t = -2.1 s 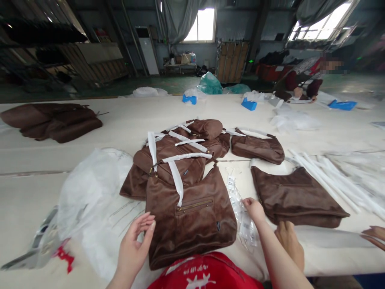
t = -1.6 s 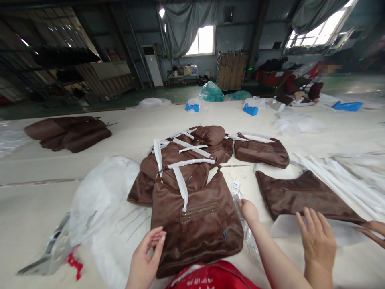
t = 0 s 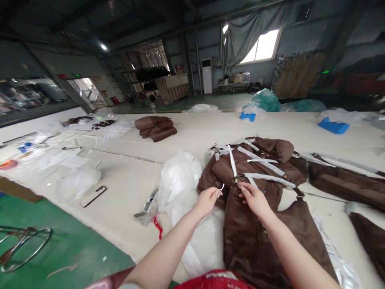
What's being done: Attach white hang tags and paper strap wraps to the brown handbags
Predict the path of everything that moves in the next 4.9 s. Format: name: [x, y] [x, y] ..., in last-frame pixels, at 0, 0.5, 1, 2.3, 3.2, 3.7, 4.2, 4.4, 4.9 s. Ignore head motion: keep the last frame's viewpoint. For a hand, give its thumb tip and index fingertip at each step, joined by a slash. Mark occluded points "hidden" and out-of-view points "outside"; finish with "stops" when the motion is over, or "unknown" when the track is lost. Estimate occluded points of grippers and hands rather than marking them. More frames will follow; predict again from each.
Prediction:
brown handbag: [272, 239] [263, 227] [265, 224] [269, 223] [276, 229] stops
white hang tag: [215, 195] hidden hidden [215, 190] [232, 190] [237, 185] [247, 186] [248, 186] [253, 206]
left hand: [219, 192]/[223, 197] [225, 179]/[227, 181] [232, 178]/[232, 182] [236, 177]/[231, 182] [234, 185]/[232, 186] [235, 177]/[236, 186] [248, 193]/[249, 190] [242, 177]/[241, 179] [228, 180]/[228, 180]
right hand: [240, 190]/[238, 189] [236, 180]/[237, 184] [235, 181]/[235, 183] [247, 174]/[246, 176] [241, 198]/[235, 192] [244, 195]/[240, 189] [255, 189]/[253, 190] [254, 191]/[255, 194] [261, 212]/[263, 226]

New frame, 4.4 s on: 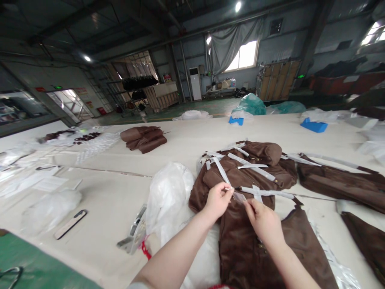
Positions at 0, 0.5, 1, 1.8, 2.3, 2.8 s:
brown handbag: [271, 250] [271, 250] [271, 250] [273, 258] [277, 250] outside
white hang tag: [239, 198] [246, 220] [238, 236] [244, 236] [255, 241] [343, 137]
left hand: [232, 190]/[232, 192] [219, 192]/[220, 192] [237, 209]/[232, 221] [233, 229]/[226, 225] unknown
right hand: [246, 204]/[247, 207] [255, 227]/[258, 243] [244, 245]/[243, 249] [311, 264]/[319, 265] [340, 279]/[329, 259] outside

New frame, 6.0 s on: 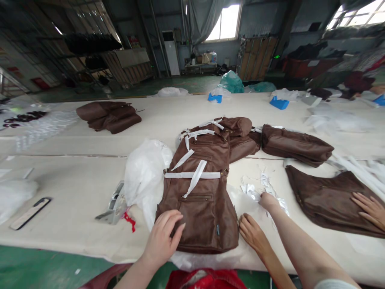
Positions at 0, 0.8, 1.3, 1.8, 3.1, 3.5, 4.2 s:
brown handbag: [199, 210] [199, 214] [167, 213] [144, 202] [135, 199] [135, 199] [153, 196]
white hang tag: hidden [220, 201] [192, 192] [172, 195] [108, 217] [96, 211] [72, 193]
left hand: [180, 225]/[183, 218] [175, 193]/[168, 191] [142, 190]/[144, 182] [129, 184]/[134, 178] [114, 191]/[120, 196] [93, 175]/[90, 182] [83, 170]/[95, 171]

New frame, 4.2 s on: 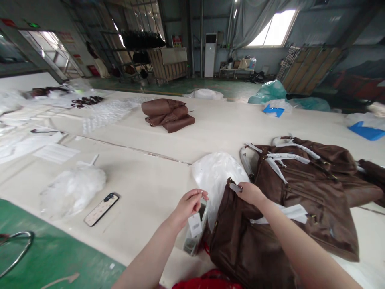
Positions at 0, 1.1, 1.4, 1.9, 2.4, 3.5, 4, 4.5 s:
brown handbag: [259, 239] [277, 265] [276, 274] [279, 272] [284, 271] [280, 261] [282, 263] [284, 265]
white hang tag: [195, 224] hidden hidden [211, 232] [215, 227] [215, 231] hidden hidden
left hand: [203, 194]/[207, 194] [281, 233]/[282, 232] [267, 226]/[270, 223] [233, 201]/[236, 196] [240, 200]/[238, 204] [243, 213]/[244, 192] [245, 223]/[248, 196] [247, 221]/[246, 200]
right hand: [239, 192]/[238, 189] [287, 166]/[285, 164] [289, 193]/[288, 198] [261, 207]/[253, 199] [249, 206]/[243, 203] [245, 207]/[239, 208] [252, 215]/[245, 215] [251, 213]/[245, 209]

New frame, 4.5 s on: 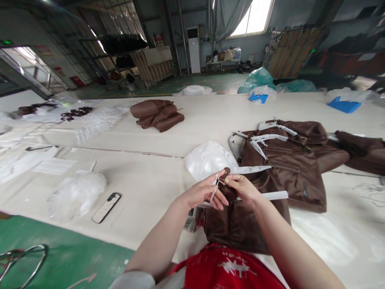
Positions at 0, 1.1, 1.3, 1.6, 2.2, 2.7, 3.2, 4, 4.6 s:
brown handbag: [248, 212] [249, 212] [247, 210] [247, 211] [244, 214] [244, 210] [242, 207] [237, 197] [244, 202]
white hang tag: hidden [202, 202] [202, 200] [202, 198] [202, 194] [211, 200] [197, 192] [189, 168] [196, 179]
left hand: [219, 186]/[223, 174] [220, 174]/[221, 183] [221, 177]/[222, 185] [221, 176]/[223, 182] [214, 174]/[213, 182] [221, 175]/[222, 181] [205, 170]/[205, 176] [199, 162]/[196, 168] [209, 170]/[208, 178]
right hand: [225, 182]/[223, 181] [223, 181]/[223, 184] [222, 181]/[222, 184] [221, 178]/[224, 183] [232, 176]/[231, 181] [231, 177]/[228, 180] [221, 168]/[220, 169] [207, 170]/[207, 169] [216, 178]/[215, 173]

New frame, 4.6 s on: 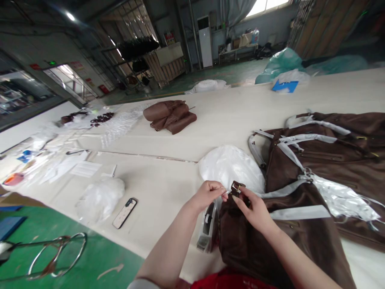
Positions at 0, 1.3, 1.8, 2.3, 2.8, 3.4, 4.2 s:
brown handbag: [280, 239] [290, 249] [290, 248] [290, 249] [290, 248] [292, 249] [290, 244]
left hand: [228, 190]/[227, 199] [230, 194]/[228, 199] [227, 196]/[225, 201] [233, 193]/[231, 200] [238, 199]/[237, 206] [226, 196]/[227, 199] [234, 196]/[238, 197]
right hand: [237, 198]/[235, 190] [242, 195]/[236, 191] [241, 196]/[234, 191] [241, 197]/[235, 195] [241, 196]/[235, 195] [240, 197]/[234, 192] [243, 199]/[239, 200]

